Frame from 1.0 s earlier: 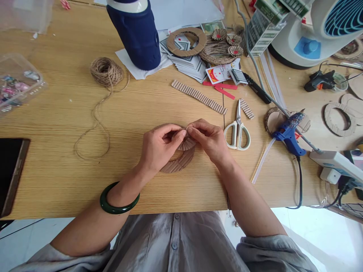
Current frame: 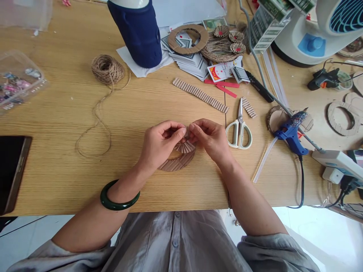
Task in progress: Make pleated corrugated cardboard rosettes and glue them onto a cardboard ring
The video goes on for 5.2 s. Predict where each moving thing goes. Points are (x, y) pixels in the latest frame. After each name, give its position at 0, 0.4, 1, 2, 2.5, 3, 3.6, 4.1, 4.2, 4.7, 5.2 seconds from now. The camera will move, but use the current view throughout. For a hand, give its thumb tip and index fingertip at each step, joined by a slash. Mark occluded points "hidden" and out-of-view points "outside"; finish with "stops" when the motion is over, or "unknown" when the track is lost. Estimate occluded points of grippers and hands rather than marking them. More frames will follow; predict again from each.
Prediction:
pleated cardboard rosette: (185, 143) (184, 143) (184, 143) (186, 141) (188, 140) (187, 139) (188, 140) (185, 133) (183, 132) (186, 133) (188, 136)
left hand: (186, 130)/(185, 130) (185, 129)/(185, 129) (185, 130)/(185, 129) (186, 127)/(184, 127) (187, 131)/(185, 129) (185, 127)/(184, 127) (187, 128)/(184, 128) (181, 123)/(178, 124) (180, 122)/(177, 123) (182, 127)/(183, 127) (185, 129)/(186, 129)
right hand: (187, 123)/(190, 131) (182, 129)/(187, 133) (185, 130)/(187, 128) (187, 125)/(190, 130) (188, 130)/(187, 130) (185, 131)/(186, 132) (184, 127)/(188, 131) (189, 121)/(192, 126) (187, 127)/(191, 127) (192, 123)/(188, 128) (188, 129)/(185, 133)

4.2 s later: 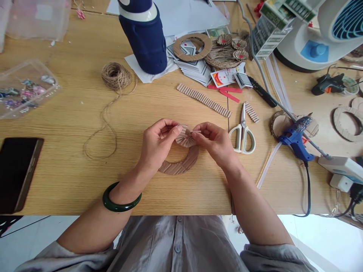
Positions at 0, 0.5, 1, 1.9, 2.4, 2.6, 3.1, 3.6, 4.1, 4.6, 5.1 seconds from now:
pleated cardboard rosette: (186, 137) (189, 138) (191, 141) (187, 143) (188, 146) (190, 143) (188, 149) (191, 148) (192, 142) (196, 141) (193, 139)
left hand: (183, 126)/(180, 127) (186, 131)/(187, 131) (189, 133)/(189, 134) (190, 137)/(189, 140) (189, 141)/(188, 142) (187, 137)/(186, 138) (189, 136)/(188, 136) (191, 133)/(190, 138) (199, 143)/(192, 143) (195, 138)/(193, 140) (196, 137)/(194, 141)
right hand: (190, 131)/(194, 132) (195, 128)/(191, 132) (191, 134)/(188, 137) (190, 139)/(183, 131) (191, 141)/(181, 127) (191, 133)/(186, 129) (182, 139)/(189, 146) (186, 142)/(192, 145) (189, 135)/(193, 140) (189, 133)/(196, 139) (190, 131)/(195, 138)

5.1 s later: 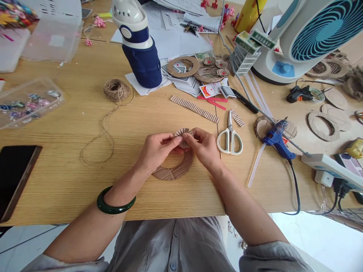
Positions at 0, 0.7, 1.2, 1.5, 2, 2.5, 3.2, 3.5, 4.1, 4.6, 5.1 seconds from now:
pleated cardboard rosette: (183, 138) (178, 139) (176, 137) (174, 135) (180, 133) (198, 115) (213, 89) stops
long corrugated cardboard strip: (195, 109) (195, 109) (195, 109) (195, 109) (195, 109) (195, 109) (195, 109) (196, 112) (215, 135) (183, 143) (174, 144)
left hand: (187, 137)/(185, 142) (183, 136)/(183, 139) (180, 135)/(179, 140) (181, 133)/(179, 138) (172, 122)/(178, 134) (173, 123)/(179, 125) (166, 118)/(175, 126) (173, 128)/(178, 129) (178, 138)/(186, 133) (183, 128)/(187, 132) (176, 128)/(180, 133)
right hand: (181, 133)/(186, 140) (180, 132)/(180, 141) (189, 122)/(186, 136) (178, 132)/(179, 140) (184, 128)/(187, 135) (203, 110)/(207, 121) (203, 102)/(204, 101) (195, 113)/(195, 110) (217, 136)/(216, 137) (189, 138)/(191, 143) (239, 120)/(242, 119)

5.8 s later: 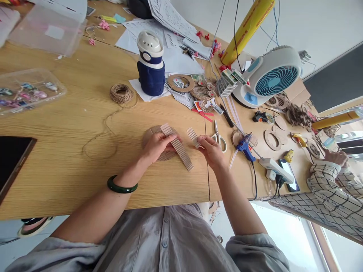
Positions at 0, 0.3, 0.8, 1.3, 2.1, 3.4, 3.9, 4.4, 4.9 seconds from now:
long corrugated cardboard strip: (178, 147) (173, 140) (172, 140) (174, 139) (172, 137) (173, 138) (179, 140) (185, 141) (186, 139)
short corrugated cardboard strip: (193, 138) (183, 145) (185, 153) (185, 151) (184, 151) (227, 121) (221, 121) stops
left hand: (178, 134)/(180, 138) (171, 128)/(174, 131) (169, 126)/(172, 130) (182, 143)/(183, 139) (182, 144)/(182, 137) (182, 143)/(183, 136) (187, 148)/(186, 149) (173, 127)/(176, 134) (177, 133)/(176, 135)
right hand: (198, 137)/(198, 141) (186, 143)/(188, 148) (189, 151)/(191, 155) (189, 149)/(192, 153) (189, 149)/(188, 154) (232, 125)/(232, 124) (173, 130)/(173, 135) (182, 137)/(183, 143) (179, 137)/(179, 137)

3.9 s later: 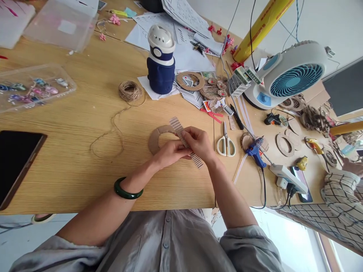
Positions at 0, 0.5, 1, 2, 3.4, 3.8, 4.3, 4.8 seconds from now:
long corrugated cardboard strip: (187, 142) (192, 143) (193, 143) (196, 146) stops
left hand: (194, 151)/(193, 152) (181, 128)/(184, 135) (185, 135)/(183, 136) (185, 139)/(185, 141) (185, 141)/(187, 144) (186, 141)/(186, 145) (186, 141)/(186, 144) (186, 138)/(185, 142)
right hand: (182, 132)/(180, 137) (190, 139)/(190, 145) (186, 139)/(187, 139) (185, 139)/(185, 142) (186, 139)/(187, 141) stops

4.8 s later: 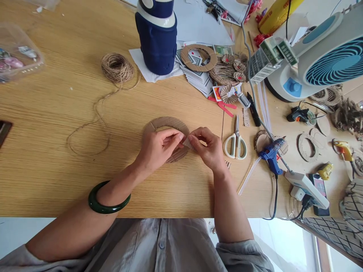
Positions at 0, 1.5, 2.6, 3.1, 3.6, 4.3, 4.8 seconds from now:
blue hot glue gun: (272, 155) (272, 155) (272, 155) (274, 154) (338, 175) (238, 173) (240, 183)
translucent glue stick: (249, 175) (249, 175) (249, 175) (249, 175) outside (273, 201) (242, 194)
left hand: (186, 137)/(185, 141) (185, 142)/(187, 143) (181, 139)/(178, 144) (176, 132)/(180, 129) (190, 135)/(192, 137) (244, 184)/(239, 184) (241, 195)/(228, 197)
right hand: (188, 136)/(189, 140) (184, 140)/(189, 141) (211, 127)/(208, 125) (273, 165)/(276, 161) (308, 184)/(299, 180) (227, 194)/(209, 190) (247, 200)/(237, 195)

